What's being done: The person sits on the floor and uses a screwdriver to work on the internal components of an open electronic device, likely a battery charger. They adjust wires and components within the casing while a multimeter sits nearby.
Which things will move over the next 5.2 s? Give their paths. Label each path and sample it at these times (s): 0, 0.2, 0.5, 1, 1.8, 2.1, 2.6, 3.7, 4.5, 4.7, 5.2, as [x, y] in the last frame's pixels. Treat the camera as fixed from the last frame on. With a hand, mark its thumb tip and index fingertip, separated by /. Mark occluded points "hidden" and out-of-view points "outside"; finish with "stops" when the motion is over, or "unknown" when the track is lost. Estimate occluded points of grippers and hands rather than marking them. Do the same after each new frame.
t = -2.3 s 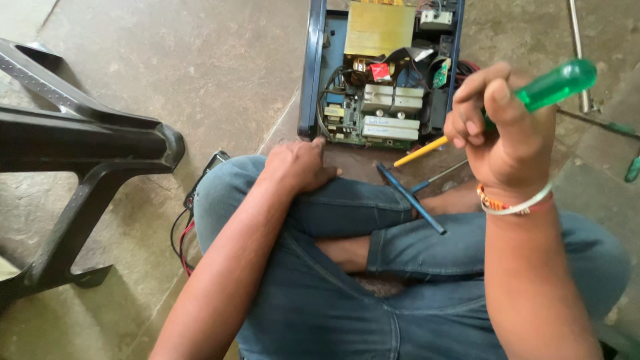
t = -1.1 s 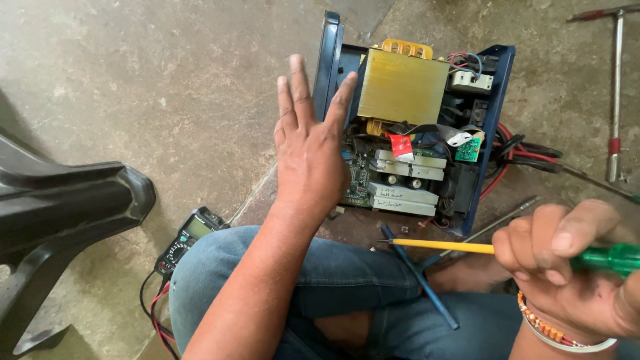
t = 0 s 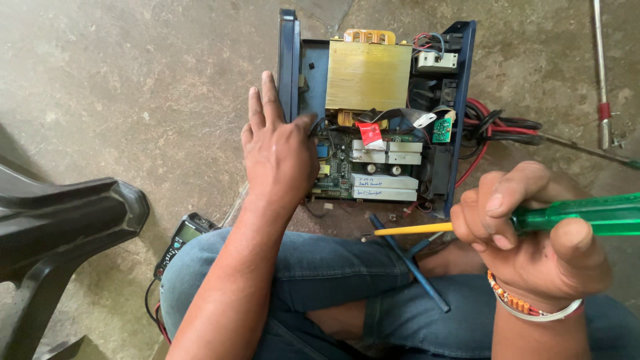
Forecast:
green screwdriver handle: [590, 215] [591, 210] [589, 211] [575, 197] [586, 190] [586, 186] [587, 179] [600, 176] [609, 176] [609, 175] [584, 173]
yellow screwdriver shaft: [412, 230] [414, 229] [415, 229] [412, 222] [414, 224] [416, 221] [416, 222] [423, 213] [430, 213] [435, 212] [425, 217]
left hand: [304, 138]/[313, 116] [317, 144]/[315, 128] [305, 134]/[309, 134] [312, 143]/[310, 129] [317, 127]/[315, 122] [316, 123]/[315, 115] [319, 120]/[319, 111] [311, 121]/[313, 114] [312, 133]/[310, 129] [313, 132]/[311, 122] [326, 139]/[315, 129]
right hand: [588, 229]/[499, 210] [586, 225]/[501, 207] [589, 224]/[502, 208] [573, 206]/[495, 202] [573, 193]/[497, 193] [577, 186]/[503, 190] [565, 183]/[498, 185] [588, 172]/[516, 177] [587, 177]/[514, 175] [585, 178]/[513, 177] [555, 177]/[494, 176]

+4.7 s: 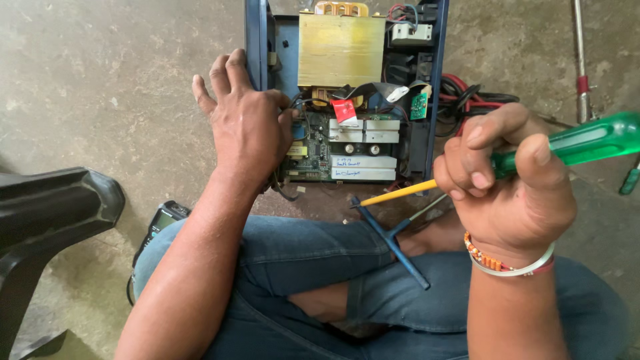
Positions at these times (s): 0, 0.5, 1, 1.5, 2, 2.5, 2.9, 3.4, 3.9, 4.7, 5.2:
green screwdriver handle: [574, 144] [549, 143] [556, 145] [547, 140] [539, 139] [562, 135] [581, 136] [590, 141] [621, 142] [615, 141] [573, 154]
yellow screwdriver shaft: [400, 193] [391, 198] [393, 197] [393, 195] [390, 200] [398, 207] [414, 214] [423, 225] [434, 230] [427, 229] [391, 201]
left hand: [287, 117]/[284, 107] [300, 125]/[290, 114] [297, 120]/[276, 114] [281, 111]/[285, 100] [269, 115]/[287, 98] [273, 104]/[267, 109] [311, 106]/[287, 104] [284, 101]/[281, 108] [290, 102]/[283, 101] [303, 115]/[299, 91] [288, 132]/[291, 130]
right hand: [548, 148]/[479, 152] [518, 149]/[461, 152] [524, 148]/[466, 152] [513, 141]/[458, 148] [510, 140]/[455, 150] [525, 138]/[464, 146] [541, 135]/[476, 144] [553, 134]/[488, 145] [576, 137]/[501, 146] [572, 136]/[500, 146] [538, 156]/[482, 149]

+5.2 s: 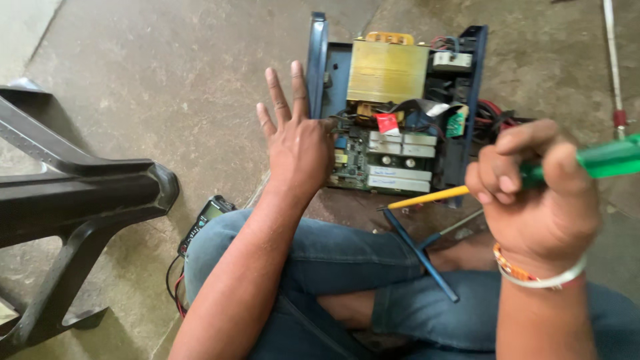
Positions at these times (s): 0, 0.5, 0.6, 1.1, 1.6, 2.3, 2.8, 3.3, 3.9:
green screwdriver handle: [596, 162] [440, 182] [439, 176] [373, 147] [219, 112] [292, 106] [291, 104] [297, 104] [299, 103]
yellow screwdriver shaft: [428, 198] [369, 183] [369, 187] [376, 179] [383, 172] [425, 169] [417, 171] [405, 180] [406, 89]
left hand: [329, 139]/[331, 138] [326, 140]/[336, 130] [326, 139]/[339, 105] [342, 145]/[357, 104] [205, 67]/[205, 54] [323, 105]/[322, 108] [319, 100]/[303, 88] [323, 105]/[304, 90] [323, 104]/[307, 89]
right hand: [565, 162]/[514, 157] [398, 198]/[388, 180] [391, 185]/[384, 161] [394, 188]/[382, 181] [386, 189]/[378, 164] [434, 199]/[410, 152] [383, 153]/[379, 142] [373, 159]/[367, 147] [363, 100]/[359, 112]

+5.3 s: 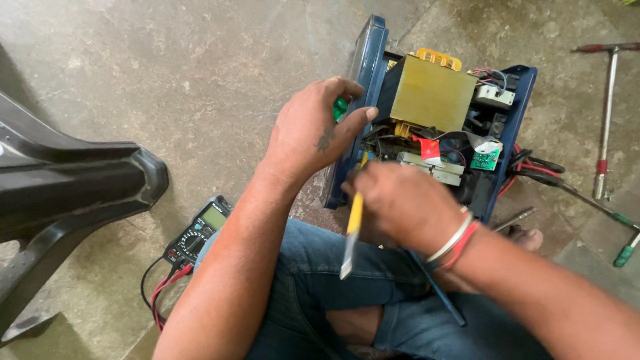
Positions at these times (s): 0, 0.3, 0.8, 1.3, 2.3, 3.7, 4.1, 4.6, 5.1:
green screwdriver handle: [340, 108] [339, 105] [335, 105] [374, 152] [353, 115] [381, 162] [383, 150] [385, 134] [384, 129]
yellow screwdriver shaft: [356, 210] [407, 120] [417, 192] [443, 196] [455, 187] [408, 261] [413, 258] [407, 246] [402, 222]
left hand: [371, 114]/[355, 93] [371, 111]/[354, 90] [359, 104]/[350, 84] [381, 166]/[395, 152] [370, 122]/[365, 95] [386, 158]/[375, 160] [386, 182]/[381, 180] [401, 140]/[396, 128] [399, 136]/[393, 127]
right hand: [362, 192]/[359, 185] [374, 134]/[379, 133] [380, 180]/[382, 172] [400, 182]/[399, 170] [411, 168]/[405, 165] [421, 263]/[404, 238] [407, 258]/[409, 224] [400, 248]/[406, 214] [401, 241]/[401, 208]

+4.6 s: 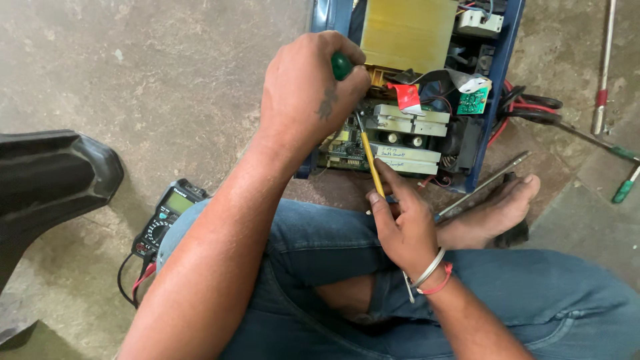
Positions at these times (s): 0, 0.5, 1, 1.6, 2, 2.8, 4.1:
green screwdriver handle: [341, 66] [340, 61] [339, 56] [339, 54] [343, 53] [345, 50] [337, 47]
yellow screwdriver shaft: [380, 192] [373, 168] [373, 168] [375, 164] [396, 179] [383, 124] [475, 132]
right hand: [373, 195]/[377, 159] [374, 188]/[371, 153] [372, 185]/[368, 147] [374, 183]/[369, 147] [392, 190]/[389, 151] [415, 161]/[396, 128] [390, 124]/[402, 125]

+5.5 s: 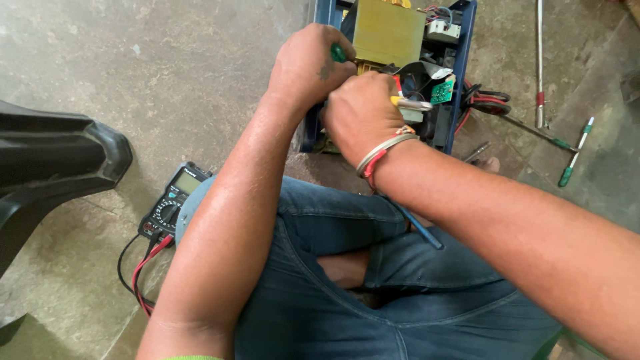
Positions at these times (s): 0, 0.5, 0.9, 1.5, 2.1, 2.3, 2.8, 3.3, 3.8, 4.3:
green screwdriver handle: [338, 53] [336, 47] [333, 45] [331, 47] [336, 50] [335, 48] [333, 47] [327, 46] [319, 53] [294, 129]
yellow screwdriver shaft: [402, 102] [430, 126] [435, 132] [424, 138] [432, 134] [429, 132] [374, 117] [384, 157] [348, 167] [353, 158]
left hand: [349, 67]/[346, 54] [347, 65]/[344, 55] [345, 65]/[343, 54] [344, 64]/[341, 52] [347, 67]/[345, 52] [346, 65]/[343, 52] [345, 64]/[344, 51] [344, 64]/[341, 48] [344, 66]/[329, 71] [327, 134]/[311, 132]
right hand: [351, 111]/[358, 114] [392, 118]/[390, 104] [408, 128]/[398, 110] [401, 131]/[394, 115] [418, 141]/[395, 115] [410, 133]/[389, 111] [405, 140]/[381, 114] [375, 146]/[361, 118] [346, 154]/[343, 128] [353, 145]/[340, 146]

